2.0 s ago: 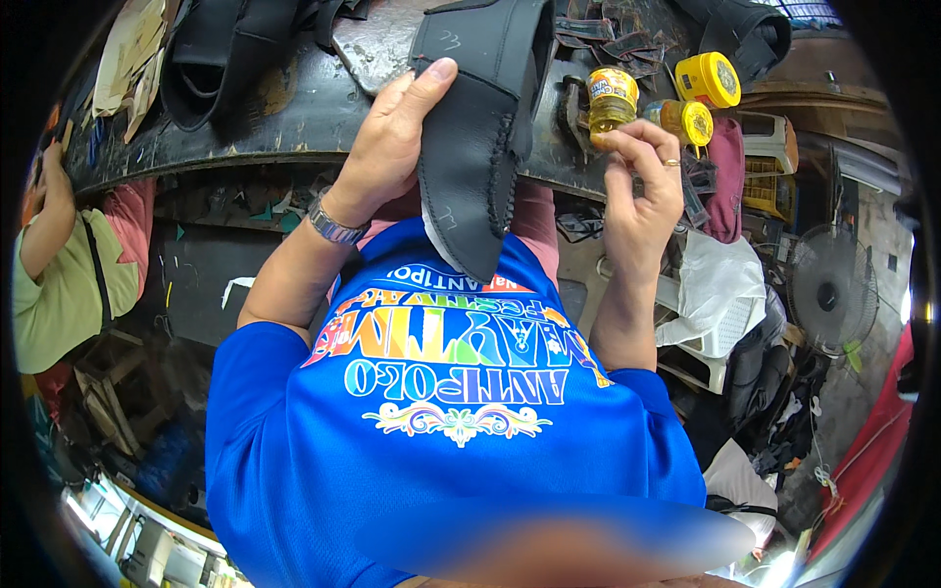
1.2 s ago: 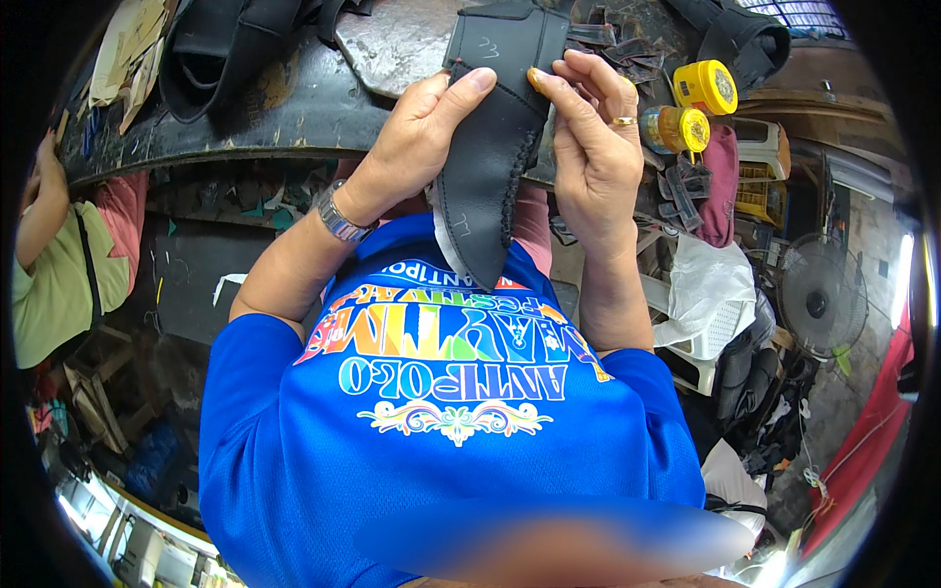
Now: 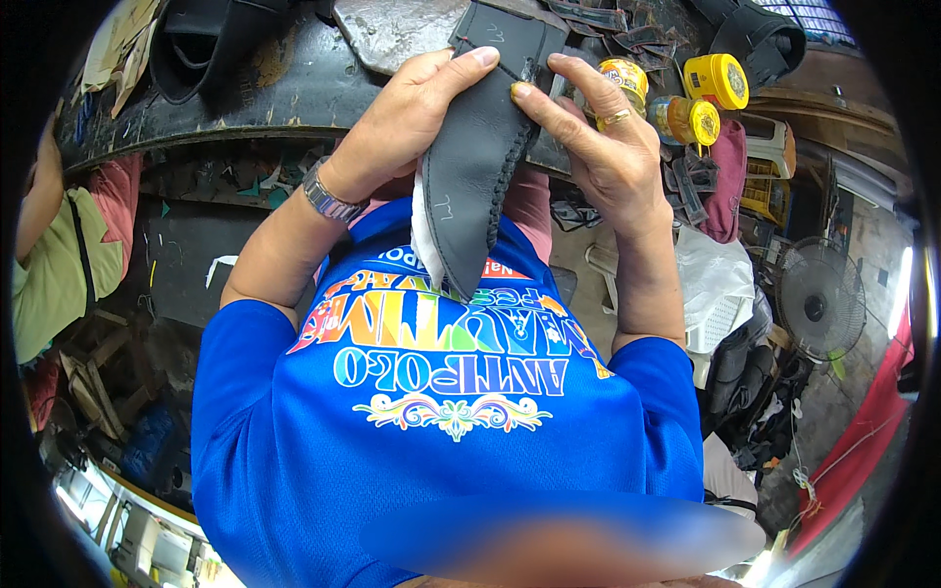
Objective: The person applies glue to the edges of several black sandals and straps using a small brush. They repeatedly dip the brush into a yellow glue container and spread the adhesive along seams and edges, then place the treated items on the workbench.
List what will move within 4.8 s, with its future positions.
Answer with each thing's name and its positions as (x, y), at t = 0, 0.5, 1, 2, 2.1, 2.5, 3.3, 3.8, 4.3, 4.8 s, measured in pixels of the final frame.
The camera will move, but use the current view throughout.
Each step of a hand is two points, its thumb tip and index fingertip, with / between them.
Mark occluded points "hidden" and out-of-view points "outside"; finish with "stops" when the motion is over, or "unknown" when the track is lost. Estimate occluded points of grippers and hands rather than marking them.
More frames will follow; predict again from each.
black leather shoe upper: (479, 140) (481, 140) (476, 137) (478, 133) (483, 134) (482, 138) (486, 88) (524, 75) outside outside
left hand: (492, 52)/(514, 80) (492, 57)/(510, 85) (489, 53)/(508, 75) (481, 50)/(503, 71) (488, 52)/(509, 76) (489, 52)/(508, 83) (447, 25)/(501, 37) (497, 87)/(509, 112) (402, 55)/(412, 35) (420, 87)/(427, 72)
right hand: (559, 113)/(516, 92) (554, 121)/(529, 105) (552, 114)/(511, 98) (623, 164)/(609, 134) (610, 157)/(595, 115) (545, 140)/(511, 101) (556, 143)/(648, 73) (625, 56)/outside unknown

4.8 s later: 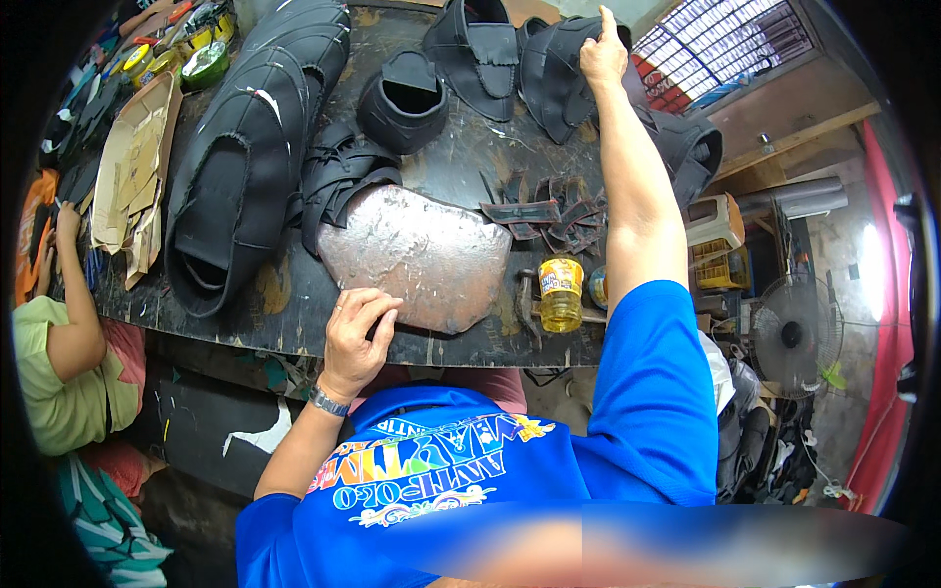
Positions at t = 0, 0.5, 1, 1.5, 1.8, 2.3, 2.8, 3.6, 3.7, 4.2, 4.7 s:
black leather shoe upper: (403, 103) (403, 103) (412, 209) (411, 313) (430, 321) (454, 288) (436, 313) stops
left hand: (392, 313)/(395, 302) (394, 312)/(397, 302) (310, 269)/(372, 237) (377, 302)/(396, 287) (384, 293)/(404, 280) (428, 282)/(455, 271) (405, 299)/(432, 302) (417, 305)/(444, 306) (418, 306)/(446, 305) (410, 304)/(435, 297) (407, 304)/(429, 299)
right hand: (590, 41)/(604, 9) (400, 148)/(372, 88) (464, 289)/(450, 228) (538, 347)/(552, 316) (532, 334)/(554, 298) (545, 340)/(549, 312) (503, 350)/(491, 327) (482, 329)/(459, 311) (481, 329)/(457, 310) (478, 334)/(450, 317) (476, 346)/(446, 336)

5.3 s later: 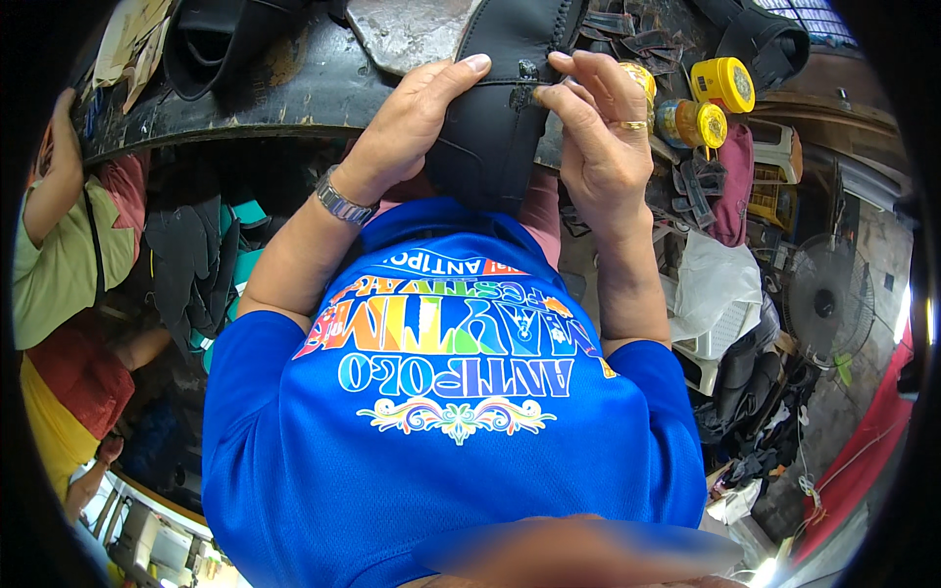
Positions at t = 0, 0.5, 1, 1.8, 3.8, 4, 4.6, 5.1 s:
black leather shoe upper: (497, 96) (496, 92) (495, 46) (499, 113) (476, 141) (473, 145) (473, 149) (454, 120)
left hand: (475, 59)/(498, 77) (467, 52)/(495, 66) (491, 137)/(506, 110) (440, 53)/(471, 54) (466, 69)/(495, 85) (468, 67)/(498, 87) (466, 69)/(492, 91) (416, 26)/(457, 40)
right hand: (557, 109)/(527, 89) (570, 110)/(548, 96) (609, 38)/outside (589, 59)/outside (544, 129)/(507, 102) (554, 124)/(506, 109) (555, 135)/(508, 133) (623, 110)/(667, 59)

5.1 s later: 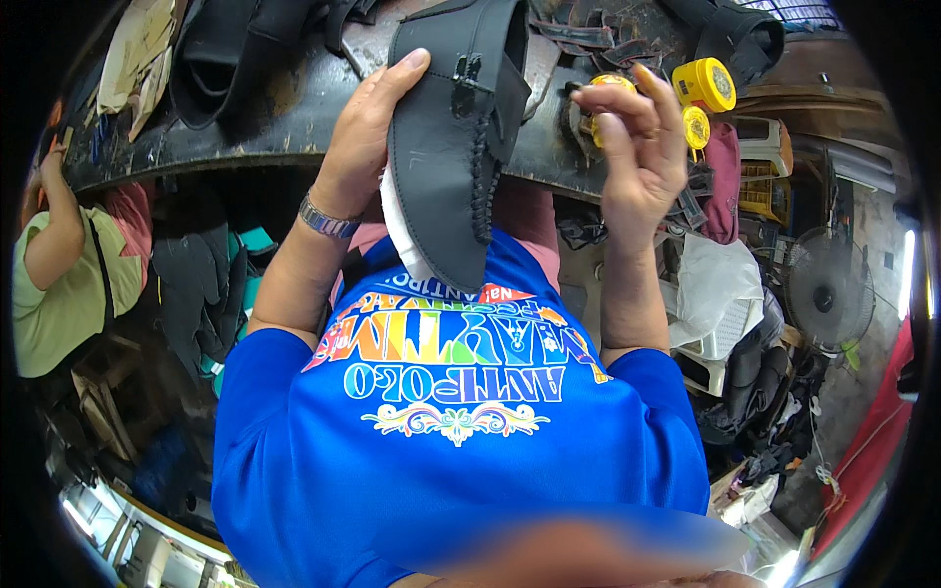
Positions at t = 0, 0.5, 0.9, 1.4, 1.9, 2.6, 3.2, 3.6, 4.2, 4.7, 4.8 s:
black leather shoe upper: (451, 140) (456, 139) (521, 49) outside outside outside stops
left hand: (411, 55)/(449, 66) (417, 61)/(462, 69) (412, 50)/(449, 40) (429, 115)/(429, 103) (429, 120)/(433, 107) (419, 122)/(414, 111) (326, 213)/(326, 199) (334, 171)/(339, 154) (504, 118)/(524, 105) (566, 89)/(617, 99) (570, 96)/(616, 103)
right hand: (604, 119)/(639, 67) (569, 31)/outside outside unknown

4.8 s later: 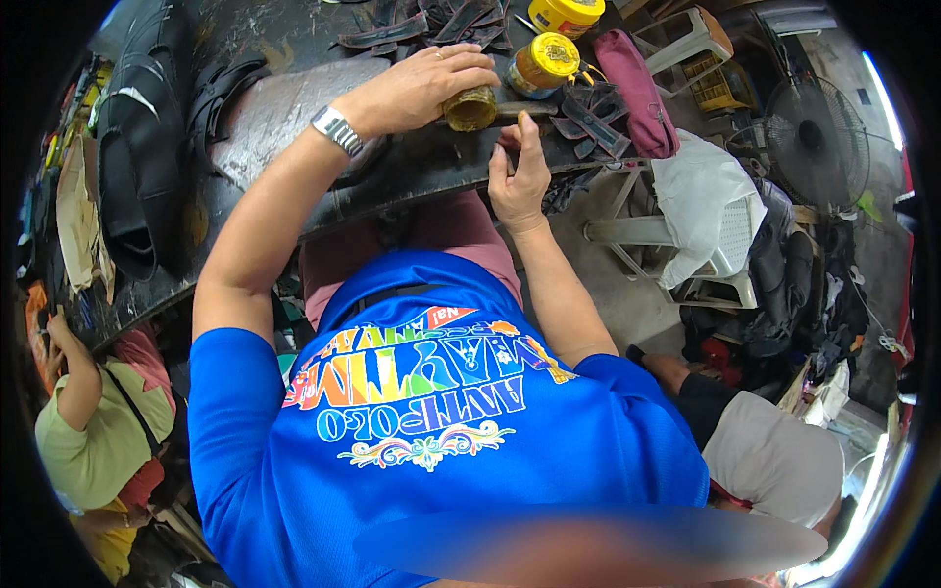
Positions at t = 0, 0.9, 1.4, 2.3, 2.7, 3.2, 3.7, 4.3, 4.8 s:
bunch of black straps: (221, 97) (234, 76) (242, 66) (318, 123) (336, 109) (296, 148) stops
dark strap with red stitching: hidden hidden hidden hidden hidden hidden (402, 180) (400, 199) (389, 223)
left hand: (447, 95)/(493, 77) (278, 74)/(254, 33) (234, 82)/(223, 55) (325, 133)/(362, 89) (356, 126)/(371, 111) (275, 0)/outside (401, 174)/(419, 174) (400, 199)/(421, 187) (400, 208)/(416, 216)
right hand: (500, 147)/(524, 112) (511, 150)/(532, 121) (512, 150)/(534, 119) (513, 149)/(543, 115) (502, 164)/(497, 133) (483, 164)/(493, 116) (493, 168)/(456, 147) (443, 184)/(401, 173) (436, 203)/(408, 208)

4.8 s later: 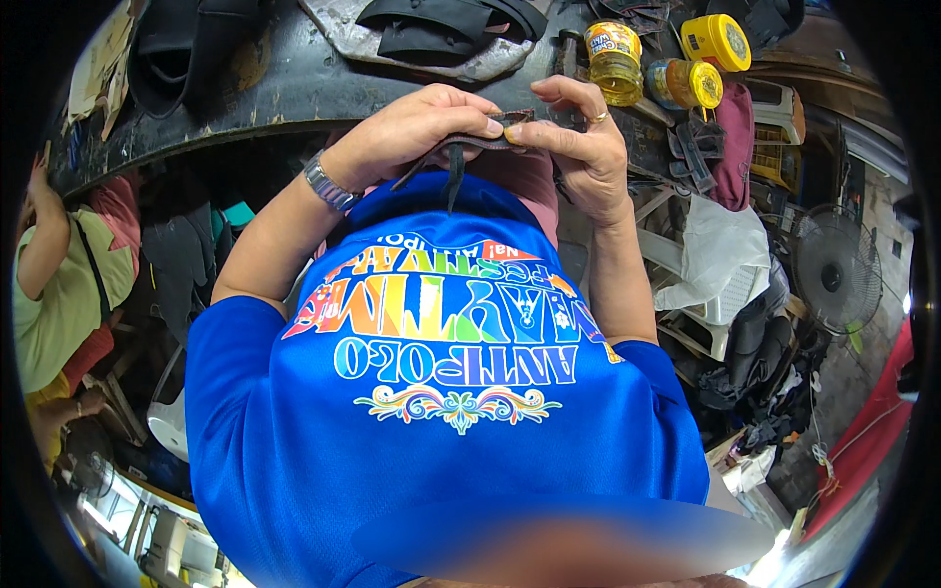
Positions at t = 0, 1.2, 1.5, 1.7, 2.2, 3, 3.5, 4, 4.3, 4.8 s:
dark strap with red stitching: (478, 138) (474, 129) (461, 82) (501, 84) (483, 92) (472, 83) (462, 81) (460, 73) (452, 64) (421, 34)
left hand: (498, 129)/(506, 144) (487, 120)/(500, 133) (478, 69)/(503, 78) (487, 39)/(522, 30) (498, 108)/(505, 101) (512, 91)/(509, 76) (498, 88)/(505, 68) (491, 79)/(498, 65) (479, 71)/(487, 55) (460, 36)/(463, 17)
right hand: (530, 140)/(509, 133) (536, 126)/(507, 106) (542, 144)/(547, 110) (509, 145)/(606, 68) (574, 129)/(592, 95) (608, 155)/(588, 121) (557, 138)/(523, 97) (557, 126)/(529, 91) (542, 145)/(522, 119) (525, 144)/(492, 123)

